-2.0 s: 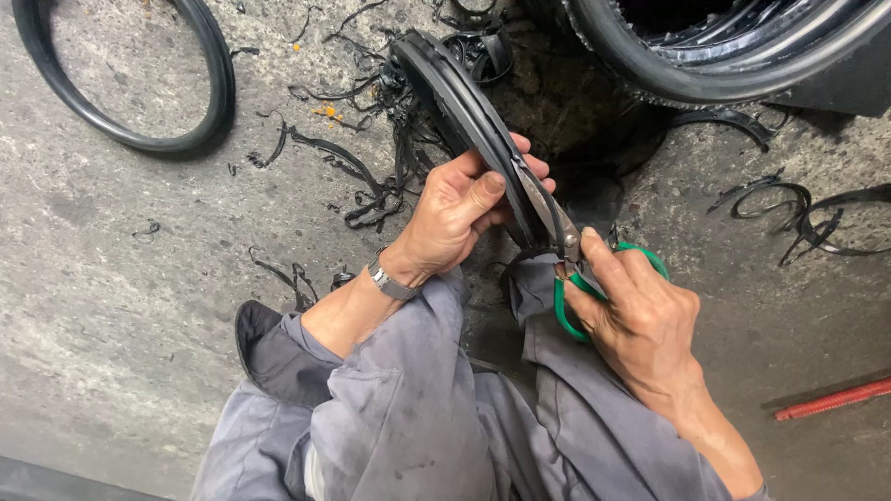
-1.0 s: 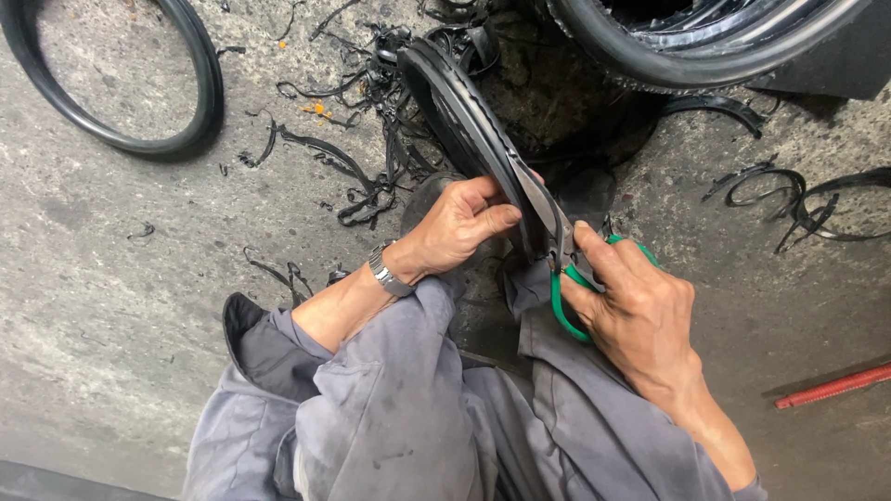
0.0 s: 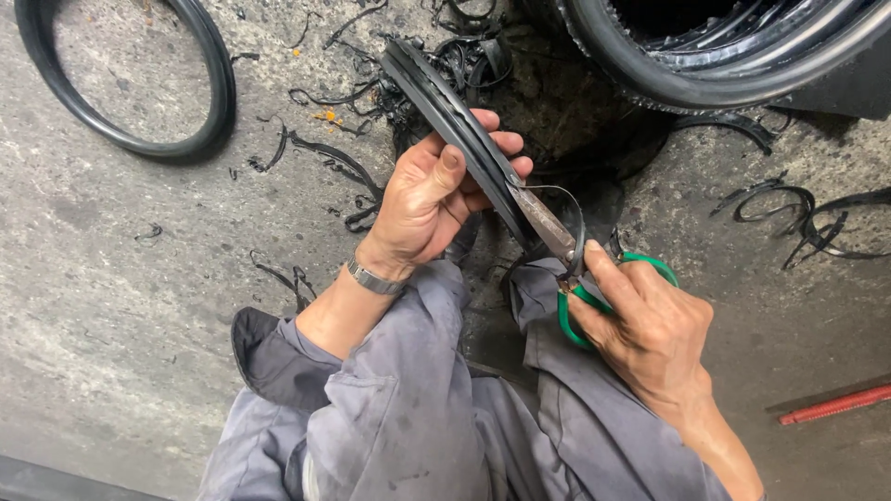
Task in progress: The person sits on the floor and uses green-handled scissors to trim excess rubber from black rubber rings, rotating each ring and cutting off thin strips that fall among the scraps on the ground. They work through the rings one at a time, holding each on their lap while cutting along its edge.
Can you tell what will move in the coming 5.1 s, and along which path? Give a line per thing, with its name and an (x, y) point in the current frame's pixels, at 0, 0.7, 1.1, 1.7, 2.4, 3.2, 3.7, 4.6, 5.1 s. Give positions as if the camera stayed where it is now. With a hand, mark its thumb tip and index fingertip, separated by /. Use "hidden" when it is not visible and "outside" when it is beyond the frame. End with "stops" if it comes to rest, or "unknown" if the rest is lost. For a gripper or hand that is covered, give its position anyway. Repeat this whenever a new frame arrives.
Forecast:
black rubber ring: (464, 139) (462, 141) (466, 143) (478, 147) (488, 151) (459, 147) (457, 144) (449, 135) (451, 130)
green-handled scissors: (572, 255) (567, 253) (564, 248) (565, 248) (560, 245) (584, 260) (564, 248) (587, 235) (559, 237)
left hand: (451, 149)/(488, 118) (463, 164)/(496, 129) (471, 170)/(504, 135) (503, 200)/(530, 168) (537, 249)/(558, 226) (428, 133)/(467, 106) (434, 133)/(471, 105) (403, 111)/(441, 82) (410, 112)/(450, 83)
right hand: (572, 298)/(591, 247) (565, 295)/(582, 243) (561, 291)/(580, 238) (561, 287)/(580, 240) (558, 291)/(576, 242) (576, 291)/(601, 250) (562, 288)/(584, 237) (571, 261)/(606, 221) (558, 279)/(579, 230)

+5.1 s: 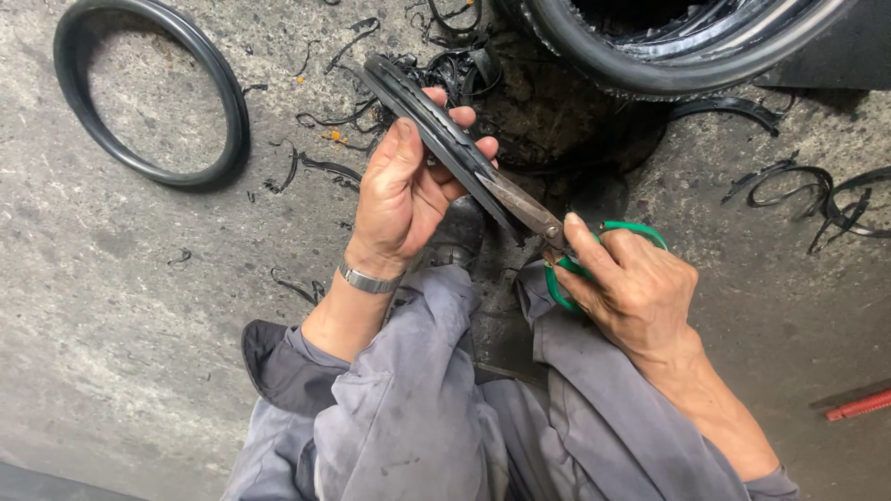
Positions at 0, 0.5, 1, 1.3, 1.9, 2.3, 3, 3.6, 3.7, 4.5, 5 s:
black rubber ring: (440, 139) (459, 149) (437, 140) (440, 140) (440, 135) (443, 139) (458, 141) (460, 137) (460, 139) (466, 143) (487, 157)
green-handled scissors: (553, 231) (561, 226) (553, 234) (551, 232) (574, 228) (552, 227) (570, 236) (569, 230) (569, 232) (565, 230) (601, 208)
left hand: (400, 126)/(436, 97) (429, 140)/(460, 111) (380, 115)/(421, 88) (389, 121)/(428, 93) (363, 99)/(409, 72) (371, 103)/(416, 77) (417, 120)/(452, 95) (454, 147)/(480, 120) (455, 148)/(481, 121) (471, 164)/(495, 134) (505, 197)/(519, 161)
right hand: (557, 273)/(569, 222) (558, 263)/(577, 214) (549, 266)/(570, 224) (554, 270)/(567, 221) (562, 258)/(590, 215) (557, 264)/(571, 216) (562, 266)/(586, 221) (572, 274)/(586, 220) (573, 277)/(585, 221) (568, 279)/(579, 221) (578, 240)/(616, 199)

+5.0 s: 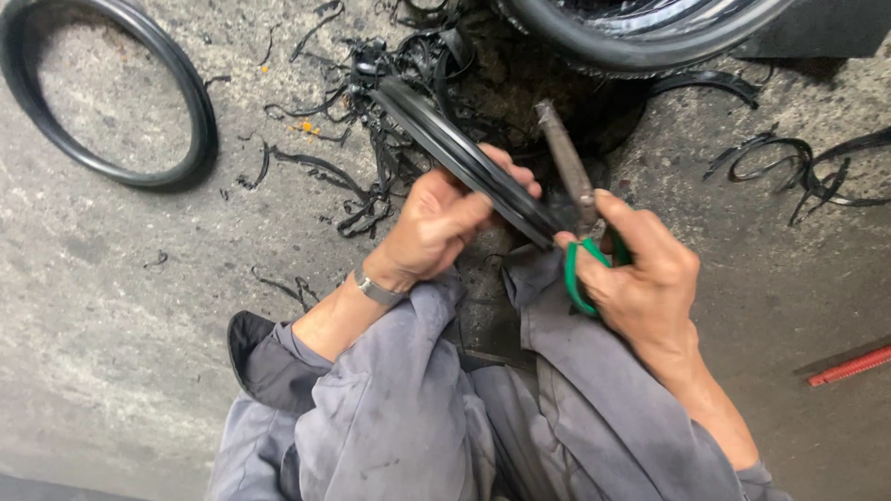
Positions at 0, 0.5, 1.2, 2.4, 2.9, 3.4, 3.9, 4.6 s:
black rubber ring: (466, 157) (421, 133) (433, 126) (452, 134) (456, 136) (457, 152) (422, 111) (446, 115)
green-handled scissors: (586, 203) (545, 237) (553, 229) (549, 224) (551, 224) (592, 204) (552, 224) (550, 215)
left hand: (487, 198)/(500, 159) (415, 150)/(450, 121) (433, 151)/(466, 123) (477, 178)/(500, 150) (495, 193)/(515, 166) (468, 192)/(490, 142) (407, 127)/(446, 97) (456, 156)/(486, 126)
right hand: (564, 237)/(601, 194) (542, 269)/(558, 223) (558, 274)/(569, 221) (551, 271)/(563, 217) (552, 268)/(567, 216) (568, 241)/(602, 198) (557, 257)/(565, 210) (553, 260)/(567, 205)

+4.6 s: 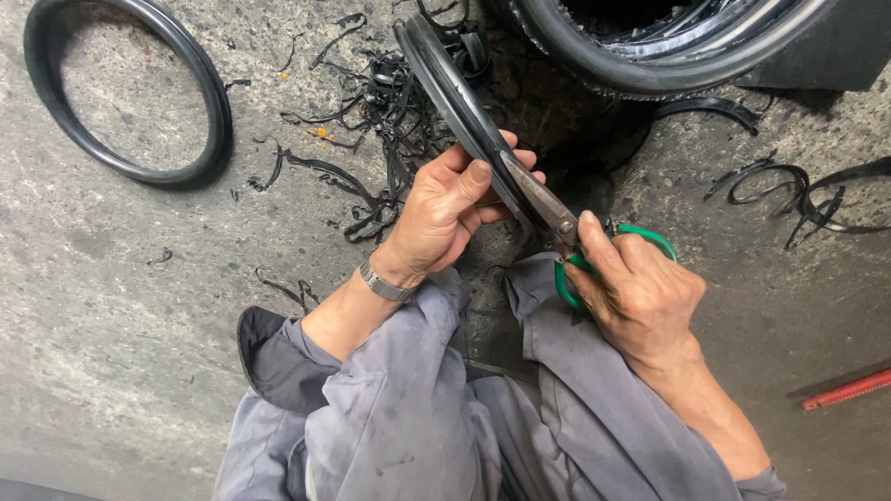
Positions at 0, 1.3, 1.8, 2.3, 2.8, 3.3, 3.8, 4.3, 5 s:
black rubber ring: (471, 122) (492, 130) (479, 127) (461, 130) (469, 133) (480, 132) (494, 136) (496, 141) (502, 167)
green-handled scissors: (565, 225) (583, 214) (570, 233) (568, 242) (572, 234) (571, 235) (607, 218) (585, 235) (583, 244)
left hand: (479, 163)/(508, 136) (512, 190)/(533, 158) (479, 163)/(514, 130) (454, 150)/(481, 114) (460, 159)/(487, 121) (486, 171)/(508, 133) (481, 165)/(502, 127) (519, 189)/(535, 154) (494, 186)/(533, 136)
right hand: (566, 270)/(583, 216) (577, 251)/(605, 206) (568, 267)/(586, 223) (566, 281)/(587, 231) (563, 263)/(588, 221) (568, 280)/(589, 225) (588, 246)/(625, 208) (582, 283)/(603, 228) (584, 293)/(601, 236)

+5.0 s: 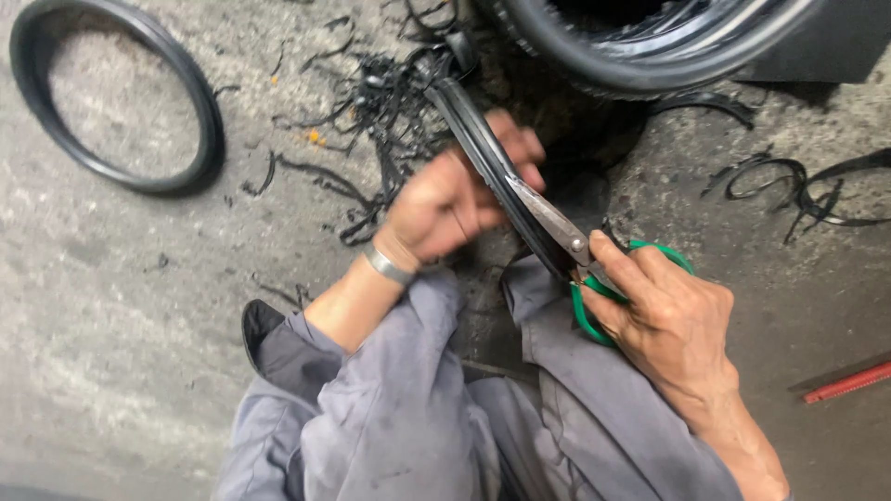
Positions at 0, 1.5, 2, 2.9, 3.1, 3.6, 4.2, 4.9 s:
black rubber ring: (494, 170) (449, 136) (454, 139) (468, 151) (455, 154) (466, 124) (421, 105) (431, 110)
left hand: (487, 190)/(525, 138) (441, 157)/(465, 115) (454, 166)/(475, 125) (463, 166)/(492, 117) (409, 140)/(446, 96) (522, 226)/(543, 177) (465, 179)/(477, 126) (445, 160)/(467, 110)
right hand: (580, 295)/(595, 238) (571, 283)/(587, 233) (569, 274)/(586, 225) (576, 279)/(591, 237) (574, 274)/(599, 238) (557, 271)/(581, 230) (566, 275)/(596, 240) (564, 265)/(583, 227)

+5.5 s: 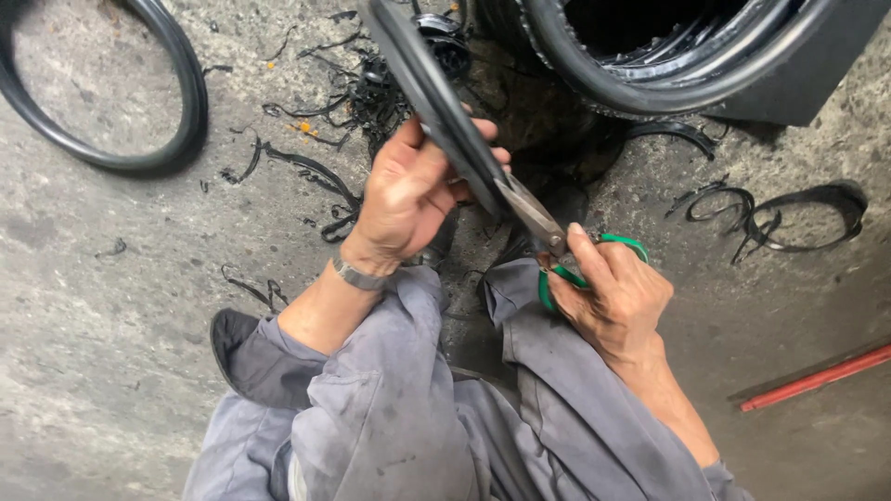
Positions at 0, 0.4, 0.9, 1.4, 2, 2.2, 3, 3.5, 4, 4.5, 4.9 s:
black rubber ring: (440, 106) (435, 117) (452, 125) (432, 157) (460, 169) (464, 182) (399, 107) (395, 129) (401, 126) (408, 130) (410, 132)
green-handled scissors: (555, 241) (552, 246) (549, 235) (509, 232) (561, 226) (554, 218) (522, 241) stops
left hand: (440, 144)/(461, 113) (420, 137)/(435, 98) (455, 162)/(468, 124) (427, 216)/(434, 172) (379, 158)/(366, 79) (404, 216)/(417, 155) (381, 133)/(414, 109) (374, 135)/(408, 117) (378, 147)/(408, 126) (391, 156)/(418, 135) (404, 165)/(427, 143)
right hand: (551, 271)/(571, 229) (548, 279)/(569, 235) (536, 263)/(567, 224) (515, 260)/(521, 210) (557, 252)/(566, 207) (561, 241)/(564, 196) (521, 279)/(536, 228) stops

